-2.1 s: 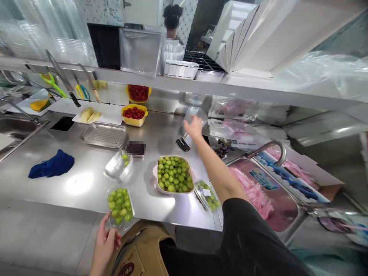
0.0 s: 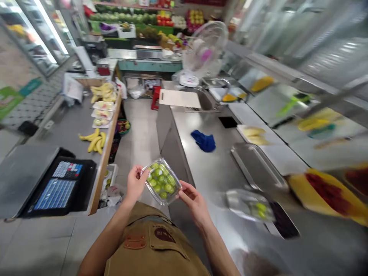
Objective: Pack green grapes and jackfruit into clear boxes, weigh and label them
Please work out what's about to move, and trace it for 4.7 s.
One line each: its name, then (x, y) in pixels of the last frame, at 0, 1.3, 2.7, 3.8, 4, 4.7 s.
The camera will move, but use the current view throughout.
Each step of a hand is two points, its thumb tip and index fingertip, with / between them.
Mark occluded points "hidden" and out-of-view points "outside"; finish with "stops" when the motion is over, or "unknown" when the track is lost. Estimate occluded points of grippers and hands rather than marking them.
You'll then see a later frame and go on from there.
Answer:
clear box of green grapes: (163, 182) (42, 177) (29, 168) (29, 168) (29, 168) (29, 164)
clear plastic lid: (163, 180) (42, 176) (28, 169) (28, 169) (28, 169) (28, 165)
white price label: hidden hidden hidden (71, 149) (67, 143) (17, 149)
left hand: (149, 169)/(143, 173) (13, 190)/(26, 188) (77, 174)/(73, 170) (72, 177)/(74, 177) (70, 180)/(72, 180) (36, 169)/(27, 167)
right hand: (179, 191)/(177, 184) (45, 165)/(59, 165) (80, 164)/(81, 160) (77, 155)/(74, 155) (74, 149)/(75, 150) (33, 153)/(36, 153)

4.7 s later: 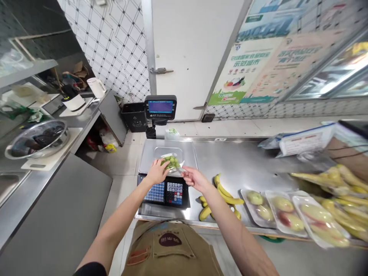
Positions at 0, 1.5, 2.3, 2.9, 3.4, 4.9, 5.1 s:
clear box of green grapes: (171, 163) outside hidden outside outside stops
clear plastic lid: (171, 162) outside hidden outside outside stops
white price label: (182, 166) outside hidden outside outside stops
left hand: (168, 170)/(169, 161) outside unknown
right hand: (181, 168)/(182, 169) outside unknown

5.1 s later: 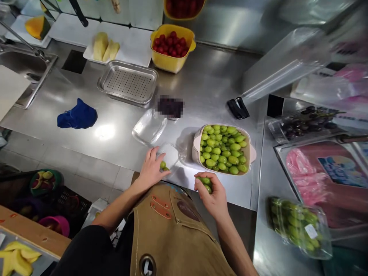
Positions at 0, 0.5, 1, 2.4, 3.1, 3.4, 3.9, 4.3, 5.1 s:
handful of green grapes: (206, 183) (200, 184) (180, 165) (165, 161) (165, 161) hidden hidden hidden hidden
handful of green grapes: hidden hidden hidden (217, 147) (220, 155) (168, 156) (171, 156) hidden hidden
handful of green grapes: hidden hidden hidden hidden hidden hidden (209, 152) (211, 154) (172, 155)
left hand: (169, 171)/(166, 156) (168, 175)/(173, 174) (169, 173)/(171, 176) (142, 135)/(145, 132) (144, 155)/(146, 154) (156, 163)/(157, 157) (164, 168)/(165, 164) (165, 163)/(169, 158) (162, 158)/(166, 157)
right hand: (195, 179)/(198, 179) (191, 179)/(194, 178) (179, 159)/(181, 156) unknown

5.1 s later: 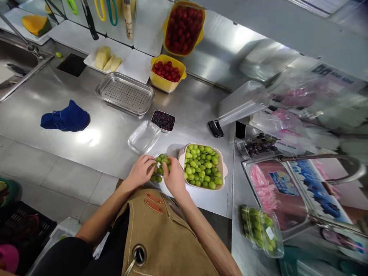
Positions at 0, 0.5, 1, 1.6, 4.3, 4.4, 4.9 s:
clear box of green grapes: (161, 167) (163, 169) (165, 169) (161, 167) outside outside outside
single green grape: (59, 54) (59, 54) (59, 54) (59, 54) outside outside hidden
left hand: (154, 166)/(158, 165) (166, 158)/(166, 157) (166, 159)/(166, 159) (101, 72)/(89, 60) outside outside outside
right hand: (165, 162)/(166, 157) (165, 178)/(163, 175) (165, 181)/(167, 178) (165, 175)/(165, 168) outside outside unknown

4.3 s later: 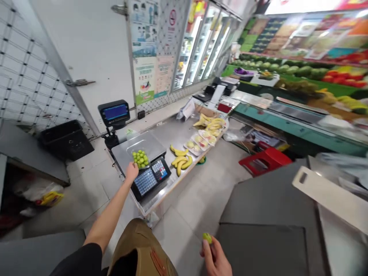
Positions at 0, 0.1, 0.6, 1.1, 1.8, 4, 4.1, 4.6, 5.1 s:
single green grape: (207, 238) (193, 218) (141, 179) (147, 175) (136, 178) hidden hidden hidden hidden
left hand: (134, 164)/(135, 164) (134, 165)/(134, 165) (139, 186)/(139, 180) (147, 177)/(149, 174) (138, 177)/(137, 177) unknown
right hand: (196, 230)/(193, 229) (191, 222)/(188, 221) (139, 179)/(143, 186) (148, 173)/(148, 181) (160, 179)/(159, 177) unknown

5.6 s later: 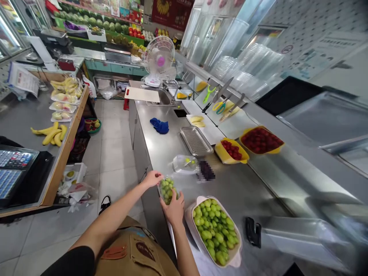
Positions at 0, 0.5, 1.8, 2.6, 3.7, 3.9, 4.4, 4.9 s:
clear box of green grapes: (168, 191) (145, 190) outside outside outside outside outside outside
clear plastic lid: (168, 189) (144, 188) outside outside outside outside outside outside
white price label: hidden hidden hidden hidden (27, 141) outside outside outside
left hand: (164, 176)/(163, 178) (134, 181)/(134, 184) (19, 167)/(11, 167) (37, 161)/(31, 161) (53, 171)/(50, 175) (53, 173)/(51, 179) (53, 174)/(58, 180) (31, 184)/(38, 188)
right hand: (163, 199)/(172, 191) (157, 196)/(159, 193) outside (32, 153)/(31, 149) (27, 140)/(26, 142) outside outside outside

